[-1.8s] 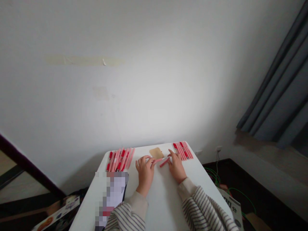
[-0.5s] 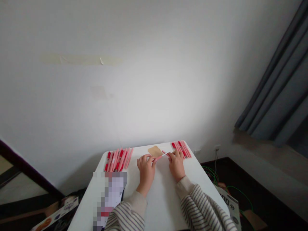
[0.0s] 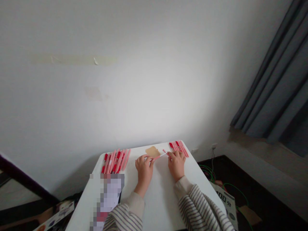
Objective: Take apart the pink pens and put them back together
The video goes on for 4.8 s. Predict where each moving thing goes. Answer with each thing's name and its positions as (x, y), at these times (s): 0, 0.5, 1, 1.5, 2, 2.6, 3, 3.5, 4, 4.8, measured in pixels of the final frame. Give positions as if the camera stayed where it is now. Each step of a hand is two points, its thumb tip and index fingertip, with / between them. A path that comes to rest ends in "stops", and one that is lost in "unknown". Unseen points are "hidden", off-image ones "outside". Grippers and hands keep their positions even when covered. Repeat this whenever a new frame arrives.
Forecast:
right hand: (170, 157)/(168, 152) (170, 156)/(167, 153) (171, 156)/(169, 153) (172, 155)/(170, 152) (170, 155)/(168, 152) (166, 156)/(163, 154) stops

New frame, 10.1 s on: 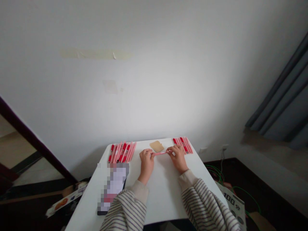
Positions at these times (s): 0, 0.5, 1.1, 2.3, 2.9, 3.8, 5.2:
pink pen: (161, 153) (161, 153) (162, 154) (173, 154) (175, 153) hidden (171, 150)
small brown paper square: (157, 146) (157, 146) (157, 146) (157, 146) (157, 146) (157, 151) (160, 158)
left hand: (153, 153)/(154, 154) (153, 153)/(154, 156) (154, 154)/(155, 155) (162, 160)/(158, 154) (161, 163)/(159, 157) (159, 160)/(158, 156) (159, 163)/(158, 158)
right hand: (167, 151)/(166, 151) (165, 152)/(166, 151) (166, 153)/(167, 151) (186, 144)/(176, 148) (185, 144)/(179, 151) unknown

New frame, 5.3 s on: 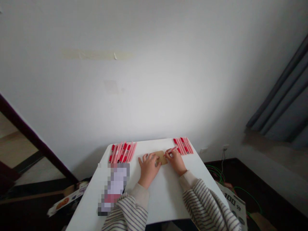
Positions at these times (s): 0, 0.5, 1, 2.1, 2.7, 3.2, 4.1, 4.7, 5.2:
pink pen: (171, 151) (171, 151) (172, 150) (176, 151) (178, 153) (176, 149) (175, 147) (173, 145) (174, 144)
small brown paper square: (160, 158) (160, 158) (160, 158) (159, 158) (159, 158) (158, 157) (155, 148) stops
right hand: (166, 152)/(165, 155) (166, 152)/(166, 155) (167, 151)/(166, 154) (177, 146)/(173, 144) (189, 145)/(181, 154) (179, 146)/(175, 143) (176, 148)/(176, 146) stops

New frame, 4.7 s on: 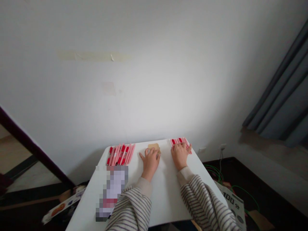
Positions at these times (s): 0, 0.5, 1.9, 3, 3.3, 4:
pink pen: (131, 154) (131, 154) (131, 154) (141, 153) (153, 152) (160, 155)
left hand: (159, 155)/(159, 150) (159, 155)/(159, 150) (145, 156)/(145, 153) (139, 155)/(138, 155) (149, 154)/(149, 153) (155, 158)/(157, 155)
right hand: (175, 147)/(174, 148) (176, 147)/(174, 148) (162, 159)/(158, 156) (164, 157)/(160, 155) (166, 154)/(164, 148) (166, 153)/(165, 154)

